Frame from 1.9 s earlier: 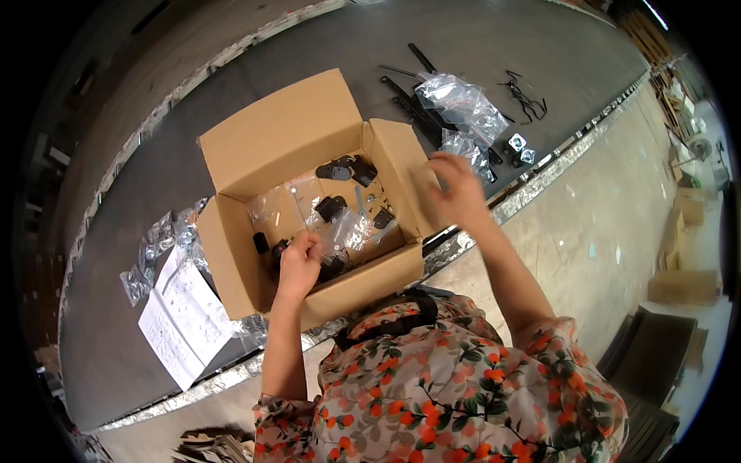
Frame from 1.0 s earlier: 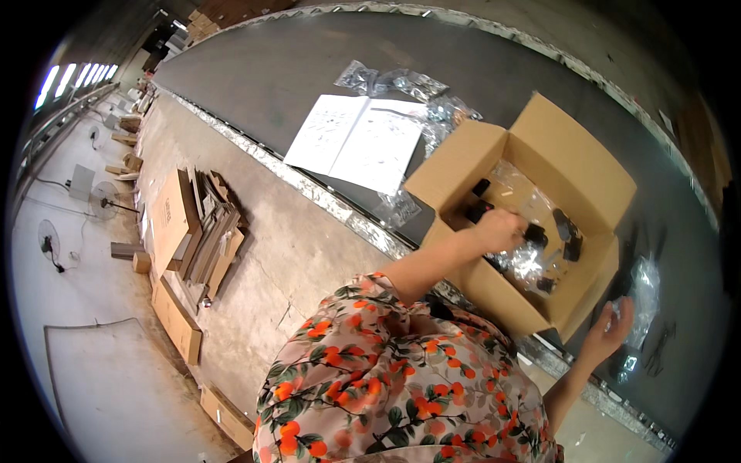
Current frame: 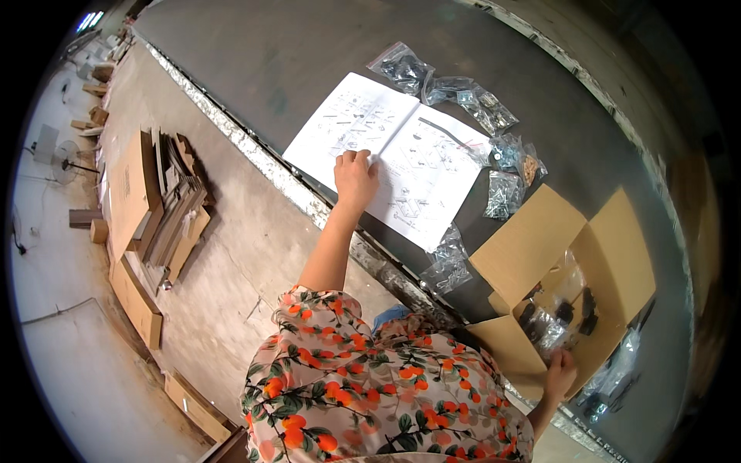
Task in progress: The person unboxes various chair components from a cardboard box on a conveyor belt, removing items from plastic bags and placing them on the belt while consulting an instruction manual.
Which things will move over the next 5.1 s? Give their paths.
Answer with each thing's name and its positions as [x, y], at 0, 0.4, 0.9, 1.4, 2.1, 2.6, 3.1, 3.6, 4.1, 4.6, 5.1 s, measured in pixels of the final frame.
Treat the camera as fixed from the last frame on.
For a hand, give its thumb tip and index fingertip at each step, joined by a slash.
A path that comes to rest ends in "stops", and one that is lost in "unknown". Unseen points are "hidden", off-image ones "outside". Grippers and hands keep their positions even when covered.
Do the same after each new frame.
left hand: [374, 169]/[369, 156] [371, 167]/[364, 154] [372, 164]/[361, 151] [372, 164]/[361, 150] [366, 163]/[358, 149] [412, 211]/[407, 194] [504, 290]/[517, 269] [501, 292]/[513, 269] [496, 315]/[507, 298] [498, 317]/[503, 297] [540, 317]/[540, 306]
right hand: [558, 350]/[558, 350] [559, 347]/[556, 349] [562, 344]/[557, 348] [562, 344]/[559, 346] [565, 344]/[563, 346] [569, 389]/[572, 384] [443, 449]/[442, 447] outside/[387, 462] [520, 438]/[521, 434] [614, 369]/[609, 370] [618, 352]/[620, 360]

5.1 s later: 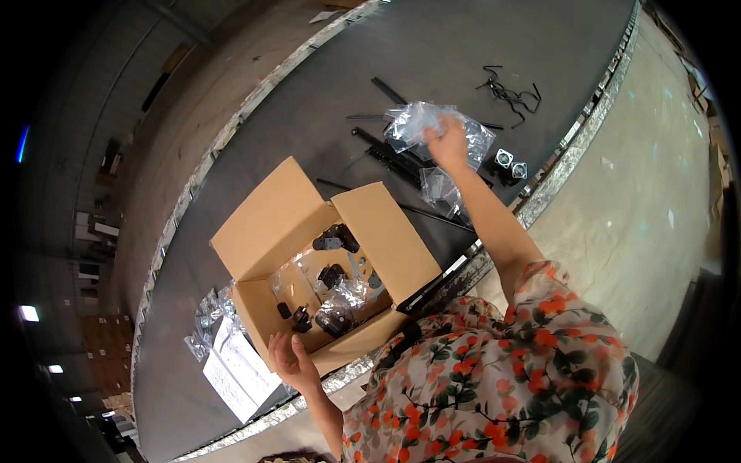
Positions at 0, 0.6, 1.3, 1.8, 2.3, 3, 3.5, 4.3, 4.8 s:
clear zip bag: hidden [424, 128] [387, 126] [313, 269] [305, 274] [329, 295] [325, 288] [345, 260] [341, 271]
crinkled clear plastic bag: [415, 125] [386, 155] [379, 164] stops
left hand: [295, 338]/[288, 336] [310, 322]/[306, 321] [329, 286]/[317, 268] [286, 259]/[304, 237] [278, 276]/[296, 252] [346, 289]/[341, 283] [340, 292]/[339, 288] [360, 286]/[351, 271] [351, 277]/[362, 278]
right hand: [435, 126]/[451, 116] [418, 168]/[413, 156] [416, 156]/[412, 150] [366, 292]/[360, 286] [371, 273]/[372, 273] [339, 270]/[335, 260] [351, 298]/[365, 292] [357, 274]/[357, 273] [361, 276]/[365, 273]

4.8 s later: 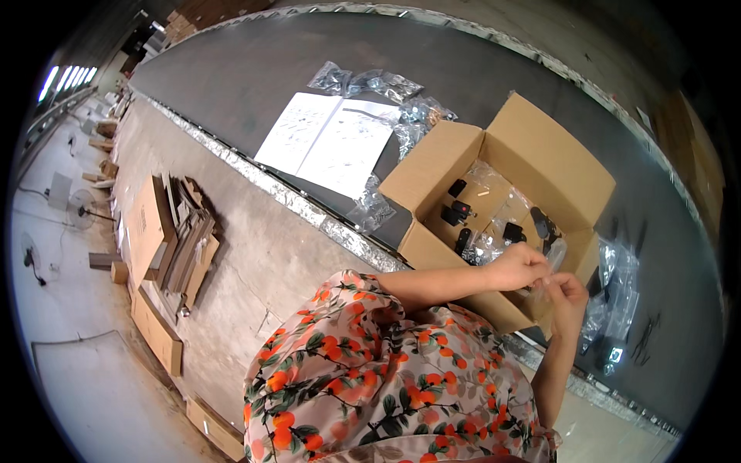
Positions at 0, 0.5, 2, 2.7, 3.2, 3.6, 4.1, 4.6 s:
clear zip bag: [552, 262] [534, 243] [542, 284] [522, 231] [532, 240] [531, 238] [535, 254] [532, 262]
black caster wheel with metal plate: [609, 353] [609, 353] [609, 353] [609, 353] [606, 350] [608, 350] [582, 273] [555, 268]
black caster wheel with metal plate: [606, 367] [606, 367] [606, 367] [606, 367] [604, 363] [601, 361] [571, 300] [552, 296]
left hand: [547, 272]/[544, 281] [543, 268]/[535, 264] [531, 294]/[569, 254] [525, 254]/[532, 198] [528, 263]/[540, 209] [525, 265]/[539, 209] [528, 282]/[547, 227] [527, 288]/[548, 233]
right hand: [546, 279]/[548, 282] [554, 273]/[554, 277] [552, 268]/[556, 264] [585, 289]/[596, 285] [600, 352]/[621, 347] [609, 358]/[621, 352] [590, 290]/[593, 262] [561, 276]/[562, 256]

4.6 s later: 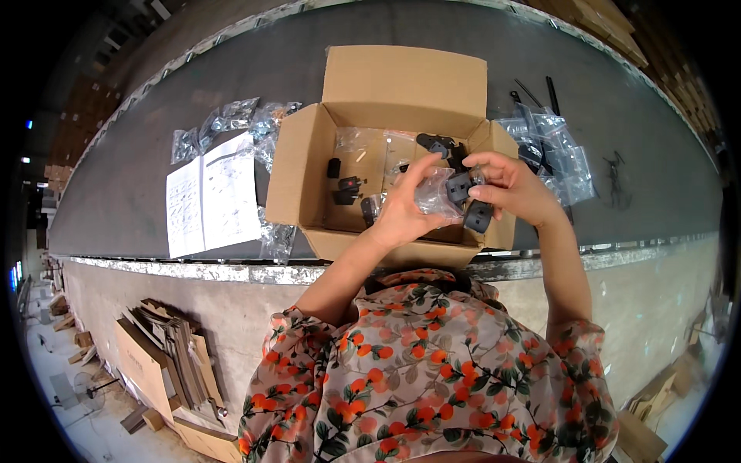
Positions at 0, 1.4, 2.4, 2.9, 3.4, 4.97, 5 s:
clear zip bag: [438, 194] [426, 191] [417, 197] [427, 196] [425, 210] [422, 189] [422, 188]
black caster wheel with metal plate: [462, 188] [428, 176] [423, 191] [428, 190] [422, 207] [421, 192] [421, 192]
black caster wheel with metal plate: [478, 215] [451, 216] stops
left hand: [450, 221]/[434, 157] [446, 209]/[424, 148] [435, 218]/[423, 173] [409, 203]/[410, 171] [417, 207]/[417, 193] [404, 189]/[402, 176] [403, 185]/[400, 174]
right hand: [473, 192]/[464, 170] [447, 184]/[440, 171] [438, 188]/[435, 175] [445, 181]/[443, 170] [435, 204]/[430, 198] [443, 191]/[447, 185] [443, 188]/[447, 182]

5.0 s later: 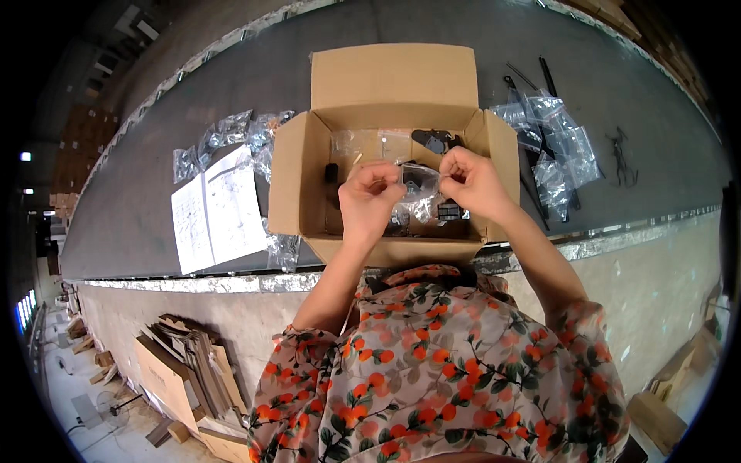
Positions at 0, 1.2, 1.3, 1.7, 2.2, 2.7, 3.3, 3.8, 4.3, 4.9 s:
clear zip bag: [419, 185] [383, 159] [381, 157] [412, 167] [411, 162] [412, 169] [407, 188] [388, 158] [425, 208] [431, 193]
black caster wheel with metal plate: [417, 190] [375, 166] [375, 164] [394, 169] [398, 163] [395, 163] [388, 175] [367, 153] [442, 225] [434, 212]
black caster wheel with metal plate: [452, 211] [446, 191] [462, 156] [451, 148] [446, 154] [451, 169] [434, 171] [413, 144] [411, 202] [433, 182]
left hand: [399, 185]/[395, 174] [348, 165]/[376, 156] [351, 167]/[375, 158] [370, 167]/[383, 155] [380, 168]/[390, 162] [379, 169]/[375, 159] [388, 182]/[377, 155] [373, 161]/[390, 144] [374, 167]/[394, 149] [409, 163]/[418, 156]
right hand: [441, 183]/[444, 177] [451, 192]/[444, 174] [467, 163]/[462, 143] [459, 160]/[456, 126] [452, 168]/[460, 143] [460, 171]/[464, 157] [426, 189]/[430, 160] [411, 196]/[419, 176] [426, 199]/[424, 194] [461, 191]/[460, 177]

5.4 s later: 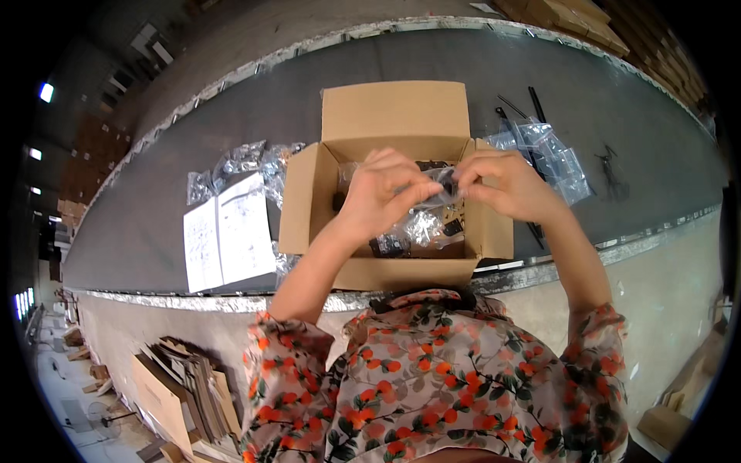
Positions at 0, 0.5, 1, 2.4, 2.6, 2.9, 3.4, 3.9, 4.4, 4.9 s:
clear zip bag: [438, 189] [415, 190] [426, 165] [418, 186] [418, 183] [435, 190] [417, 209] [409, 208] [427, 206] [425, 206]
black caster wheel with metal plate: [433, 192] [407, 215] [412, 185] [402, 203] [398, 193] [432, 217] [414, 236] [410, 226] [434, 224] [435, 216]
black caster wheel with metal plate: [447, 183] [427, 172] [441, 156] [432, 174] [434, 174] [444, 174] [424, 193] [411, 197] [428, 190] [421, 197]
left hand: [420, 182]/[418, 177] [399, 142]/[396, 154] [408, 183]/[407, 162] [413, 201]/[410, 171] [407, 193]/[405, 164] [433, 203]/[434, 164] [424, 224]/[426, 173] [412, 216]/[410, 181] [408, 184]/[415, 170] [394, 186]/[404, 167]
right hand: [465, 186]/[466, 181] [449, 158]/[450, 155] [458, 138]/[466, 152] [445, 180]/[453, 170] [452, 188]/[464, 181] [454, 170]/[465, 161] [434, 177]/[439, 170] [426, 173]/[425, 172] [430, 161]/[436, 167] [434, 180]/[429, 177]

